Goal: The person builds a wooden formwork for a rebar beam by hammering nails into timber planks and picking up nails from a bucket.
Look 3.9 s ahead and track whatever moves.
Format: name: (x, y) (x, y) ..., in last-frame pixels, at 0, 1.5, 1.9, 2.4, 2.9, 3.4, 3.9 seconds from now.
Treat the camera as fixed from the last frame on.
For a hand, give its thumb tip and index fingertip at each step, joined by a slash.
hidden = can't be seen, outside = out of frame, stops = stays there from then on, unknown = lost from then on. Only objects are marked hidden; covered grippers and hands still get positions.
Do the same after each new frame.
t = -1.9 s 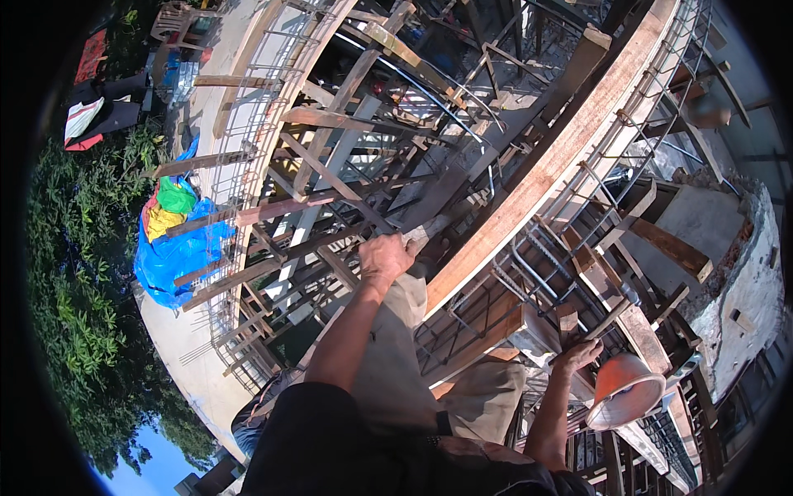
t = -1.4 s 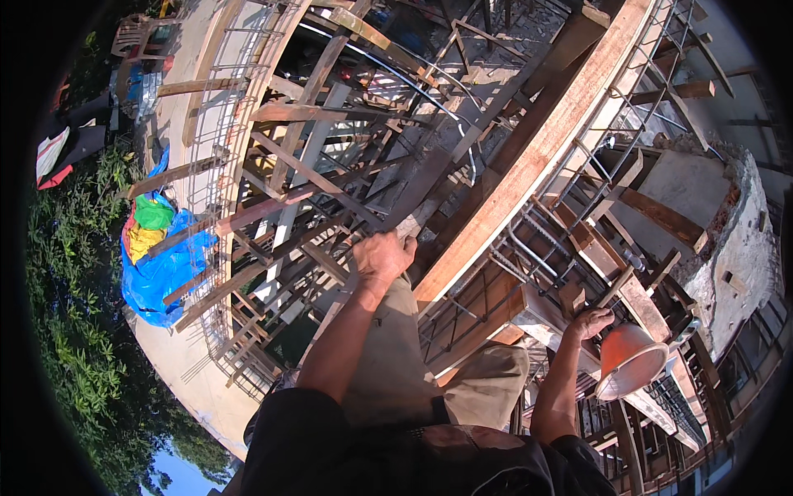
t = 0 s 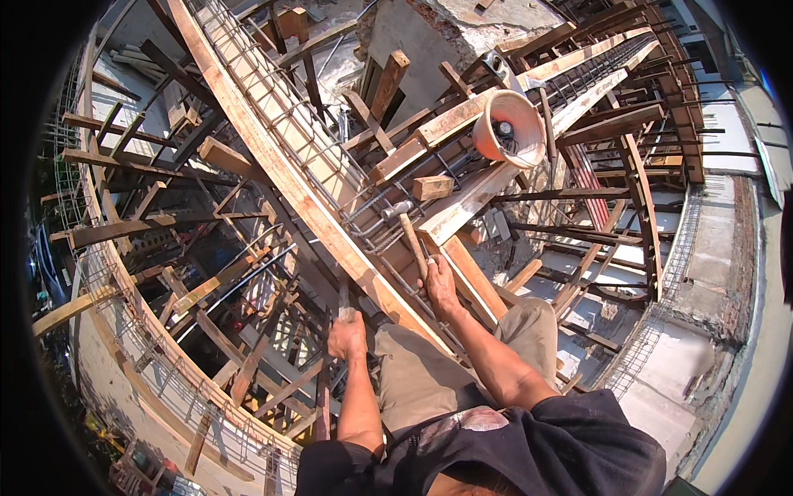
ball-peen hammer with wooden handle: (413, 241) (529, 320) (473, 312) (459, 310) (531, 309) (481, 286) (474, 272)
left hand: (357, 312)/(343, 324) (323, 310)/(319, 326) (386, 318)/(382, 304) (458, 332)/(459, 329) (461, 230)/(459, 225) (453, 232)/(447, 229) (454, 234)/(447, 232)
right hand: (430, 261)/(424, 263) (530, 338)/(521, 338) (483, 331)/(474, 335) (468, 331)/(458, 336) (523, 334)/(513, 325) (482, 318)/(474, 310) (475, 303)/(465, 297)

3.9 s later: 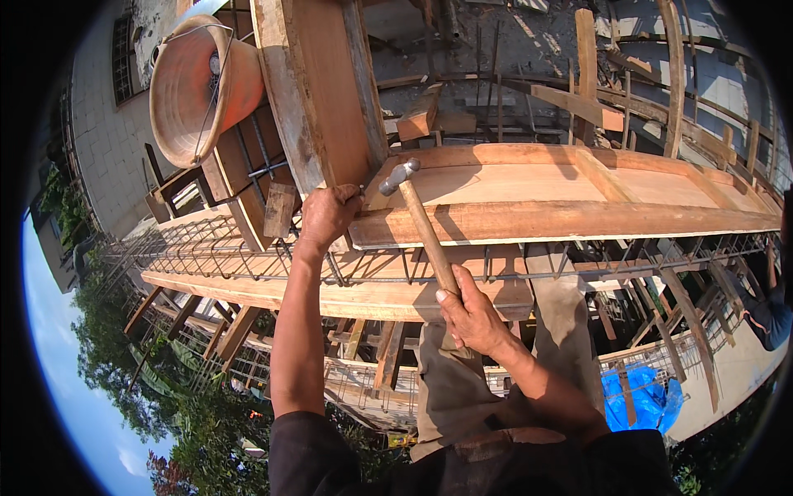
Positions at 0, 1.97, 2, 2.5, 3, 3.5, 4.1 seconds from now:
ball-peen hammer with wooden handle: (423, 226) (528, 149) (530, 146) (552, 127) (476, 166) (418, 222) (514, 147)
single steel nail: (362, 190) (351, 216) (351, 216) (351, 216) (351, 216) (351, 216) hidden
left hand: (361, 199)/(357, 201) (323, 218)/(305, 212) (331, 221)/(307, 216) (384, 240)/(310, 221) (383, 237)/(312, 217) (386, 236)/(315, 216) (383, 238)/(308, 221)
right hand: (441, 294)/(442, 271) (492, 232)/(490, 225) (497, 225)/(496, 219) (513, 207)/(512, 192) (463, 236)/(464, 231) (442, 269)/(448, 265) (512, 215)/(511, 221)

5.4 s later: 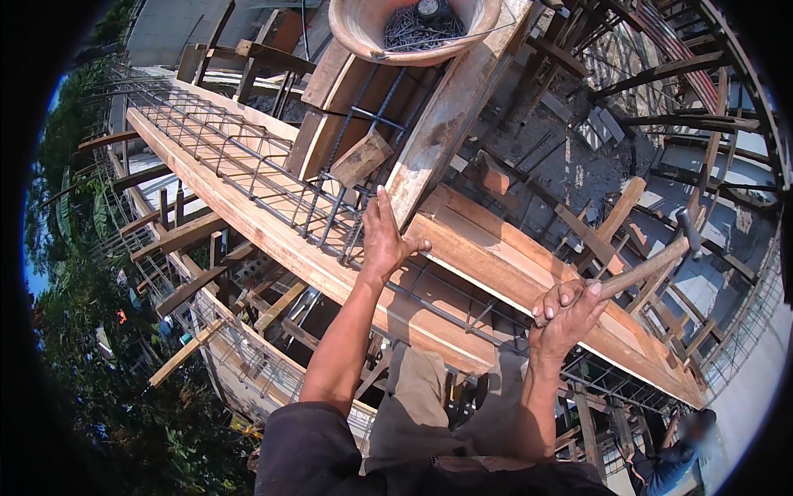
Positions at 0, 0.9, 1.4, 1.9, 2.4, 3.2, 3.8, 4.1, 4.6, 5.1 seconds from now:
ball-peen hammer with wooden handle: (641, 272) (452, 254) (464, 245) (387, 218) (214, 181) (84, 165) (158, 165) (392, 211) (368, 284) (445, 271)
left hand: (426, 247)/(376, 189) (429, 250)/(383, 191) (437, 240)/(389, 185) (480, 220)/(456, 248) (509, 218)/(475, 243) (503, 212)/(473, 239) (506, 216)/(474, 243) (514, 216)/(483, 241) (505, 215)/(475, 233) (517, 233)/(482, 258)
right hand: (597, 283)/(584, 279) (447, 305)/(451, 313) (469, 294)/(475, 298) (431, 268)/(437, 228) (218, 205)/(218, 164) (98, 179)/(109, 143) (157, 179)/(171, 169) (426, 244)/(438, 222) (409, 320)/(407, 295) (481, 282)/(477, 252)

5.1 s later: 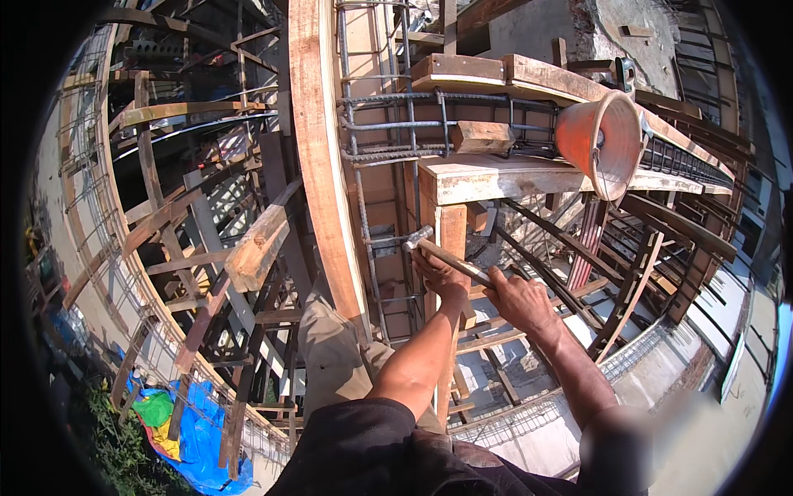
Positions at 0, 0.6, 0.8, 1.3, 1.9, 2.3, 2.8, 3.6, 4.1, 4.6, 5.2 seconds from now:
ball-peen hammer with wooden handle: (454, 260) (740, 118) (599, 74) (516, 146) (557, 189) (496, 256) (448, 382) (430, 374) (431, 373) (434, 376) (442, 378)
left hand: (463, 260)/(425, 253) (472, 265)/(433, 252) (473, 267)/(433, 254) (471, 266)/(432, 253) (470, 265)/(430, 255) (467, 262)/(425, 255) (461, 298)/(471, 264) (431, 305)/(438, 278) (433, 308)/(439, 279) (495, 203)/(523, 166) (484, 200)/(518, 153)
right hand: (488, 293)/(495, 272) (748, 195)/(692, 119) (579, 155)/(572, 153) (546, 229)/(546, 226) (523, 271)/(533, 264) (496, 312)/(506, 314) (431, 403)/(427, 406) (415, 395)/(413, 399) (414, 392)/(412, 397) (416, 395)/(414, 400) (425, 396)/(423, 403)

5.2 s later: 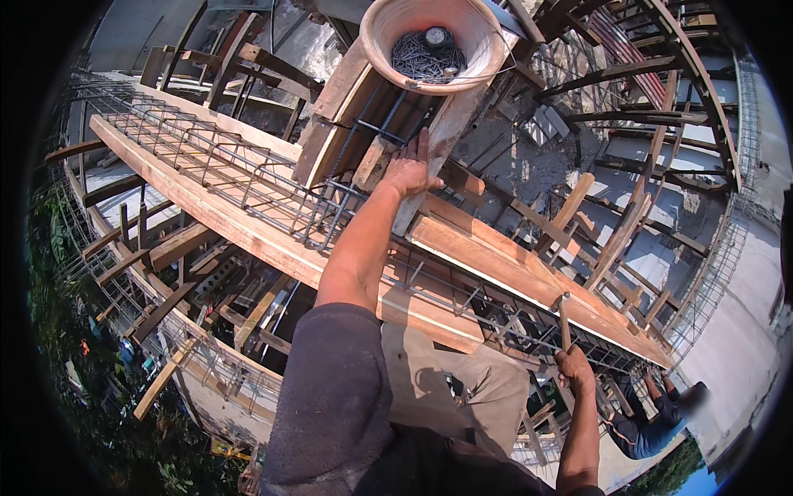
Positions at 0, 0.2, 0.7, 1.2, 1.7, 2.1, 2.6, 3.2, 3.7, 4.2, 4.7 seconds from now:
ball-peen hammer with wooden handle: (565, 326) (564, 326) (551, 302) (529, 242) (533, 247) (527, 244) (515, 237) (519, 230) (524, 238) (531, 260) (499, 299)
left hand: (441, 185)/(418, 127) (439, 184)/(419, 128) (437, 171)/(410, 128) (433, 172)/(403, 130) (437, 175)/(410, 131) (436, 174)/(405, 133) (416, 170)/(391, 130) (445, 120)/(420, 95) (462, 128)/(429, 86) (415, 56)/(421, 54) (436, 68)/(432, 70)
right hand: (558, 353)/(563, 358) (556, 352)/(562, 357) (529, 330)/(537, 333) (508, 261)/(518, 264) (512, 265)/(520, 265) (509, 265)/(521, 266) (502, 264)/(513, 260) (502, 261)/(514, 258) (507, 262)/(518, 260) (498, 269)/(507, 269) (459, 309)/(465, 311)

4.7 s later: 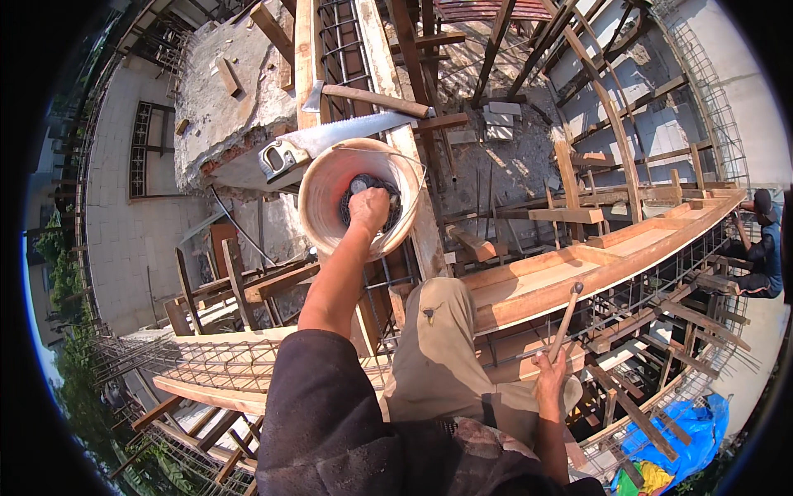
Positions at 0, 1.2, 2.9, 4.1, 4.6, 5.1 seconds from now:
ball-peen hammer with wooden handle: (565, 321) (553, 311) (545, 311) (540, 310) stops
small bunch of steel nails: hidden hidden hidden (391, 222) (362, 204) (362, 201)
left hand: (380, 203)/(379, 205) (347, 200)/(349, 201) (380, 227)/(396, 208) (389, 232)/(391, 226) (366, 204)/(367, 202) (364, 198)/(367, 196)
right hand: (541, 354)/(547, 350) (533, 347)/(540, 341) (531, 349)/(536, 345) (526, 349)/(532, 343) stops

